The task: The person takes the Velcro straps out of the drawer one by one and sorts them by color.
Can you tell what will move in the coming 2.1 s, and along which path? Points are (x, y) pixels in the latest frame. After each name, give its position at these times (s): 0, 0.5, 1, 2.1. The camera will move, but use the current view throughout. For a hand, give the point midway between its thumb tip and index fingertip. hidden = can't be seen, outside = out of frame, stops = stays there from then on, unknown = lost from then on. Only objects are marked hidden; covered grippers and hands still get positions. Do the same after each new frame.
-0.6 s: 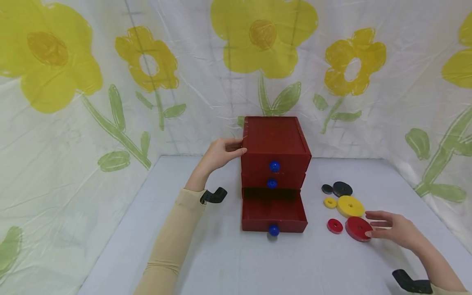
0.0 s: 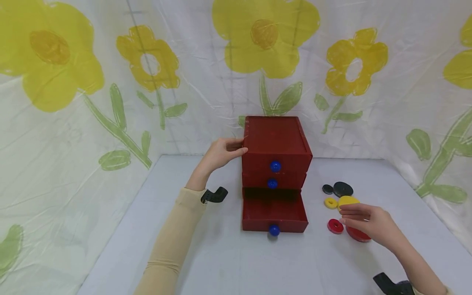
right hand: (337, 214) (301, 223) (281, 233) unknown

